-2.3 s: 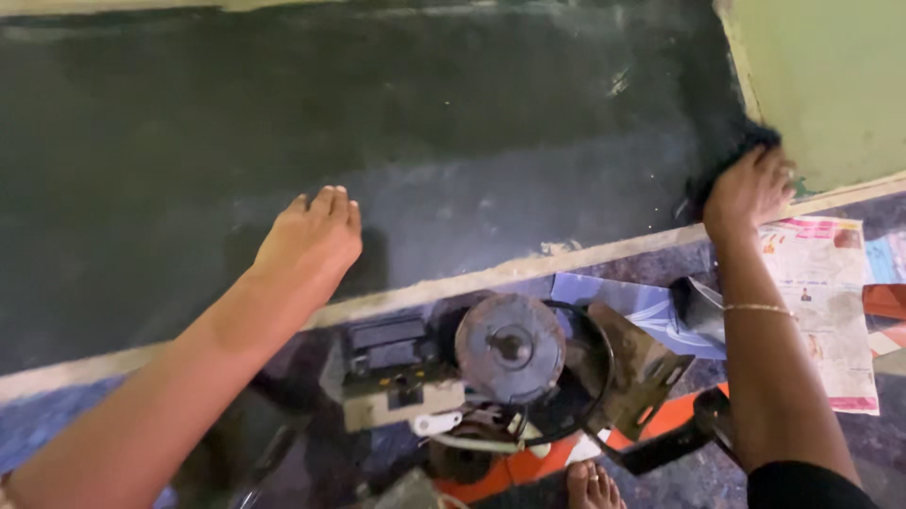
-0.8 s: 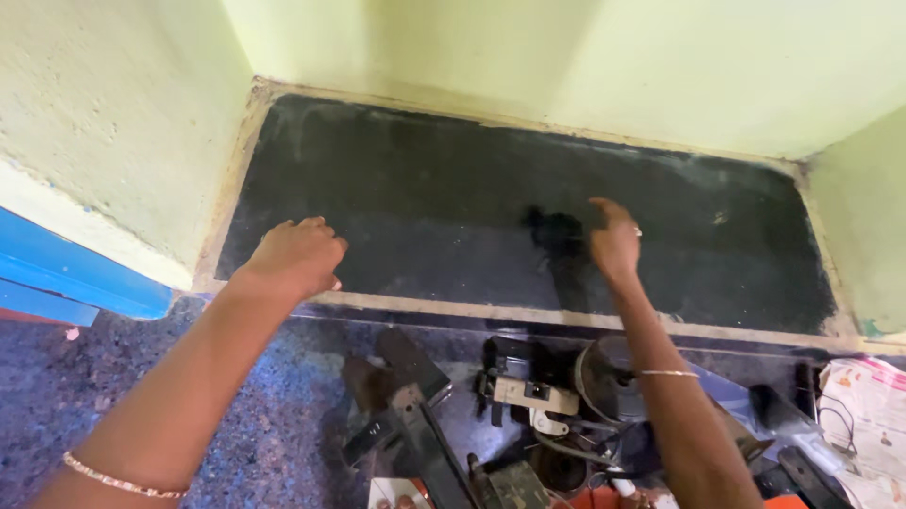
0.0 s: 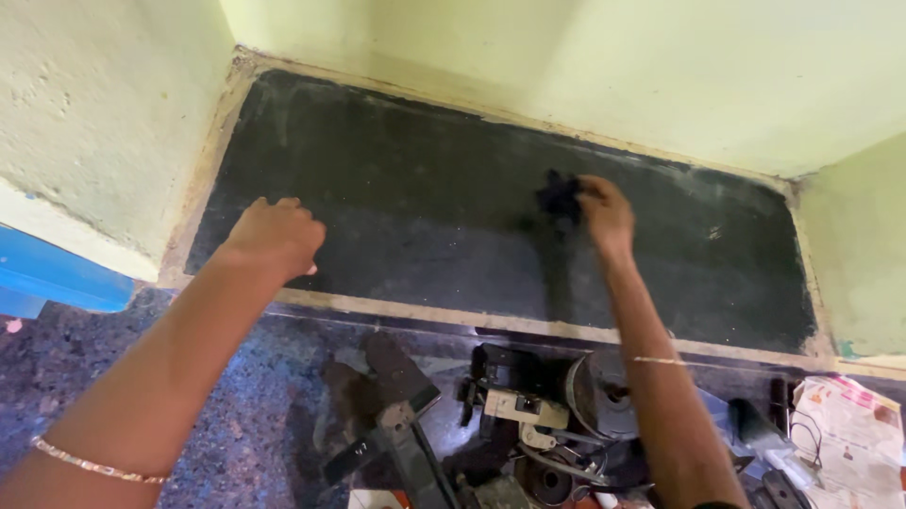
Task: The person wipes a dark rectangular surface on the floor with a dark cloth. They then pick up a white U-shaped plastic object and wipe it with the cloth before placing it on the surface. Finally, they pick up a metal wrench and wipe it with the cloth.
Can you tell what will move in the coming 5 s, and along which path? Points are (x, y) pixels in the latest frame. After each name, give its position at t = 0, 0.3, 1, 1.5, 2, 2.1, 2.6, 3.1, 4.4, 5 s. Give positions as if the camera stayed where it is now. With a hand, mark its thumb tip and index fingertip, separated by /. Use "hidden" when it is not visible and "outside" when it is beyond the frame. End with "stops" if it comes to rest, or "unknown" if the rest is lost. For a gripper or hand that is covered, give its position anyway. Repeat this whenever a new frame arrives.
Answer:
dark cloth: (562, 201) (552, 172) (462, 202) (512, 190) (569, 160) (541, 143) (323, 68) hidden (228, 276) (296, 95)
left hand: (311, 274)/(305, 246) (323, 272)/(318, 244) (239, 247)/(246, 249) (253, 247)/(259, 248) (258, 202)/(268, 181) (269, 189)/(278, 166) (235, 144)/(234, 126) (220, 119)/(217, 98) (227, 108)/(228, 93) (237, 117)/(241, 88)
right hand: (582, 197)/(582, 178) (534, 197)/(543, 173) (488, 184)/(481, 173) (472, 205)/(480, 182) (554, 156)/(577, 153) (520, 137)/(547, 136) (271, 88)/(301, 64) (229, 129)/(229, 113) (236, 271)/(216, 266) (321, 112)/(306, 80)

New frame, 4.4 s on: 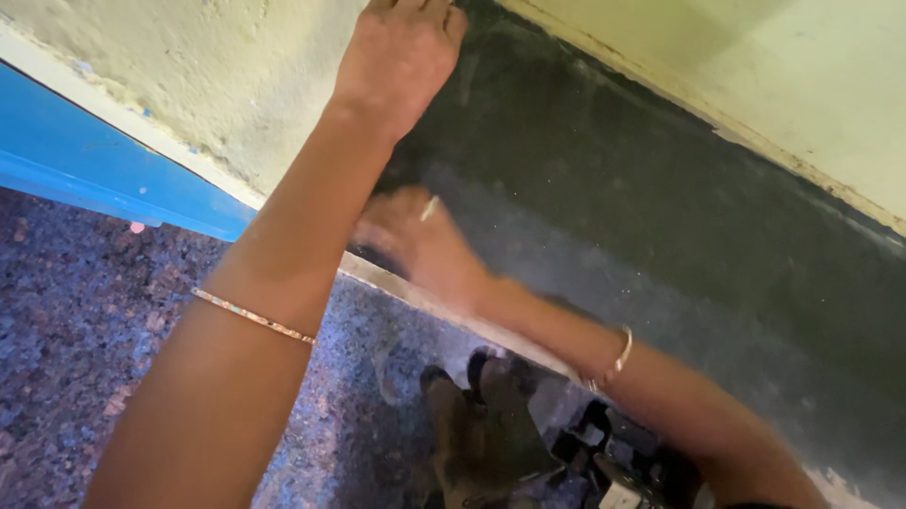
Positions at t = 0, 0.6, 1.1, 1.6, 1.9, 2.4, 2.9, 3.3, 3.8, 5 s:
dark cloth: (371, 252) (510, 45) (405, 302) (555, 90) (508, 202) (602, 155) (468, 317) (611, 190) (546, 252) outside
left hand: (431, 46)/(440, 27) (438, 60)/(455, 22) (462, 64)/(490, 19) (502, 78)/(545, 5) (505, 86)/(551, 13) (495, 87)/(542, 38) (500, 87)/(546, 44) (498, 95)/(549, 50) (500, 95)/(551, 51) (518, 104)/(571, 58)
right hand: (381, 249)/(361, 234) (530, 75)/(531, 28) (430, 325)/(404, 317) (570, 131)/(567, 85) (506, 252)/(486, 215) (647, 138)/(639, 105) (500, 362)/(469, 347) (670, 178)/(673, 155) (557, 286)/(552, 270) (596, 501)/(585, 496)

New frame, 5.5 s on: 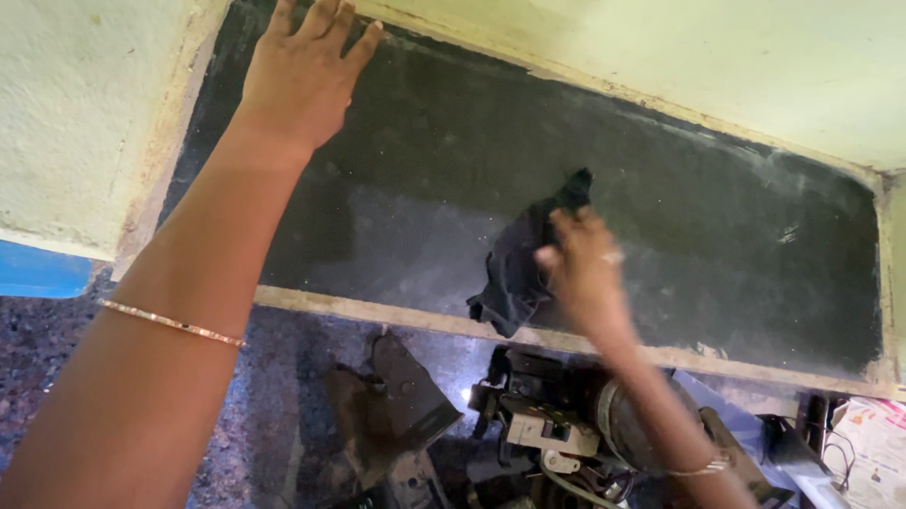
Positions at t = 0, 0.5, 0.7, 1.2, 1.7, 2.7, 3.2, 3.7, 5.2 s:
dark cloth: (527, 257) (520, 189) (677, 216) (590, 92) (246, 164) (745, 289) (436, 136) (659, 166) (616, 158)
left hand: (345, 91)/(377, 22) (348, 93)/(383, 29) (314, 95)/(342, 20) (225, 63)/outside (225, 46)/outside (322, 243)/(334, 184) (321, 241)/(336, 187) (317, 247)/(329, 191) (321, 243)/(330, 193)
right hand: (539, 250)/(559, 209) (506, 207)/(529, 168) (662, 216)/(693, 200) (536, 103)/(573, 90) (209, 100)/(202, 53) (744, 282)/(759, 278) (445, 185)/(434, 155) (669, 198)/(667, 174) (608, 192)/(604, 161)

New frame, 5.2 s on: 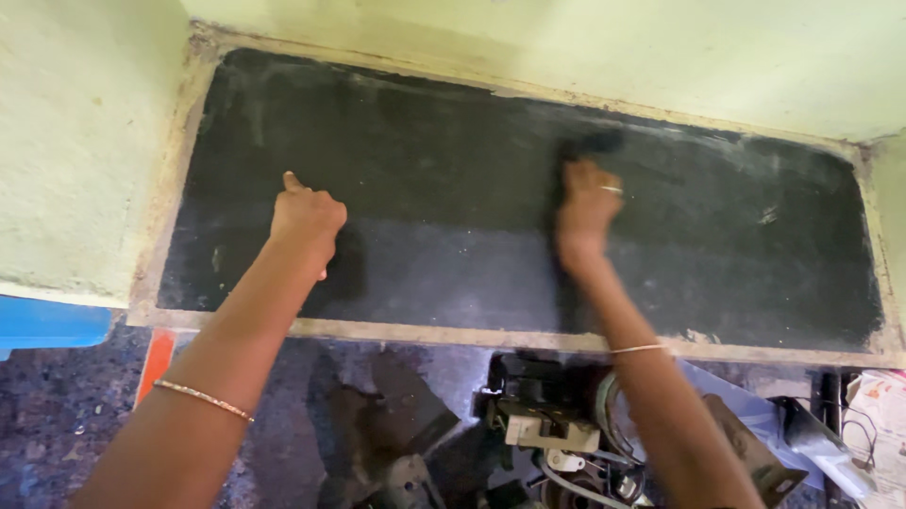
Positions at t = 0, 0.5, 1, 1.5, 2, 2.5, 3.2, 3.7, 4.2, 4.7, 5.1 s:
dark cloth: (583, 158) (486, 158) (715, 153) (424, 111) (460, 168) (700, 254) (689, 185) (485, 99) (358, 208) (779, 251) (393, 246)
left hand: (314, 271)/(319, 224) (300, 271)/(291, 196) (256, 372)/(223, 348) (281, 415)/(255, 402) (323, 452)/(303, 444) outside (389, 323)/(357, 276) (349, 280)/(329, 257) (278, 290)/(253, 246) (333, 275)/(317, 222) (323, 289)/(298, 232)
right hand: (581, 191)/(572, 163) (517, 187)/(504, 170) (701, 190)/(701, 164) (412, 154)/(403, 125) (499, 208)/(478, 181) (679, 281)/(680, 261) (698, 206)/(699, 196) (449, 113)/(448, 107) (402, 240)/(375, 225) (721, 232)/(734, 219) (426, 272)/(392, 248)

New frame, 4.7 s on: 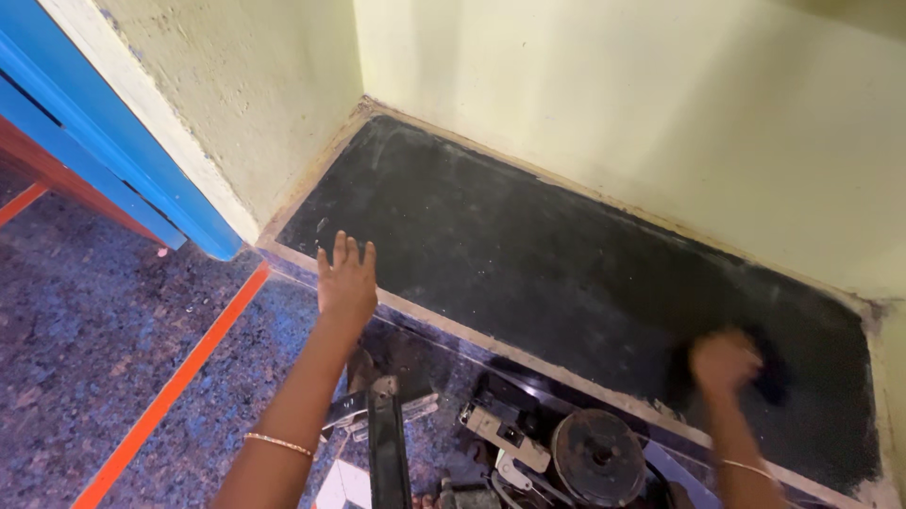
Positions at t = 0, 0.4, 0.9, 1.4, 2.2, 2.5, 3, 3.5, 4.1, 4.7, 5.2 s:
dark cloth: (750, 361) (411, 264) (738, 334) (300, 182) (710, 426) (733, 487) (684, 495) (570, 416) (608, 466) (654, 460) (760, 459)
white U-shaped plastic tube: (512, 495) (512, 495) (512, 495) (512, 495) (512, 495) (512, 495) (512, 495) (512, 495) (512, 495) (512, 495) (564, 507)
left hand: (367, 280)/(368, 241) (356, 285)/(353, 242) (286, 263)/(289, 227) (277, 252)/(284, 216) (584, 370)/(619, 291) (747, 435)/(757, 379) (665, 425)/(644, 446) (555, 363)/(546, 362) (550, 381)/(538, 375) (566, 450)/(566, 447) (549, 503)/(548, 500)
right hand: (698, 333)/(712, 325) (429, 289)/(410, 265) (695, 289)/(719, 292) (326, 225)/(300, 209) (711, 421)/(688, 400) (836, 494)/(837, 434) (718, 430)/(702, 398) (625, 391)/(618, 366) (619, 383)/(623, 381) (673, 407)/(671, 394) (793, 415)/(784, 409)

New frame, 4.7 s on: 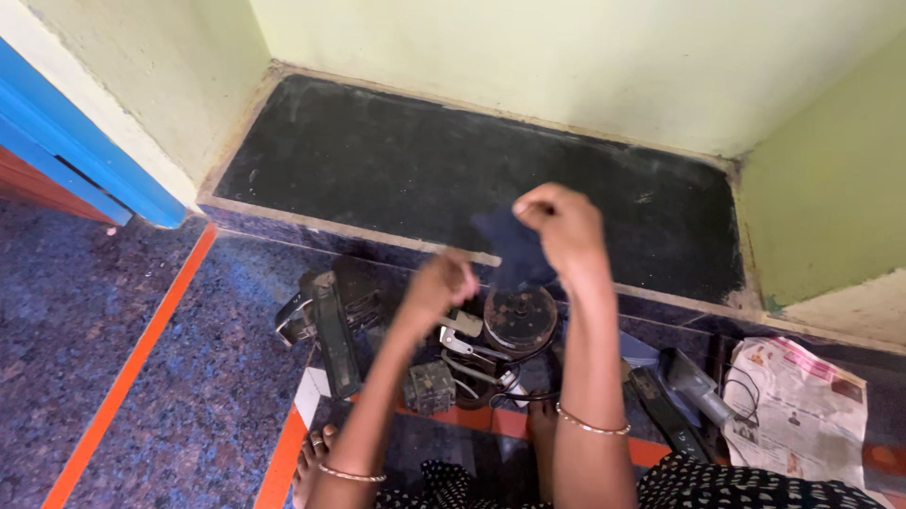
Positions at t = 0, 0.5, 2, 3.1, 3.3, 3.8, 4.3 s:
dark cloth: (515, 250) (582, 232) (484, 260) (499, 221) (514, 203) (488, 195) (498, 208)
white U-shaped plastic tube: (470, 370) (495, 358) (472, 221) (421, 144) (435, 147) (471, 162) (500, 161)
left hand: (469, 280)/(470, 280) (480, 354)/(480, 353) (422, 226)/(415, 175) (401, 199)/(420, 200) (410, 204)/(429, 204) (450, 215)/(463, 213) (462, 214)/(473, 208)
right hand: (520, 207)/(520, 201) (594, 192)/(592, 193) (502, 196)/(484, 200) (511, 191)/(518, 183) (533, 149)/(534, 149) (484, 174)/(486, 142) (485, 194)/(489, 170)

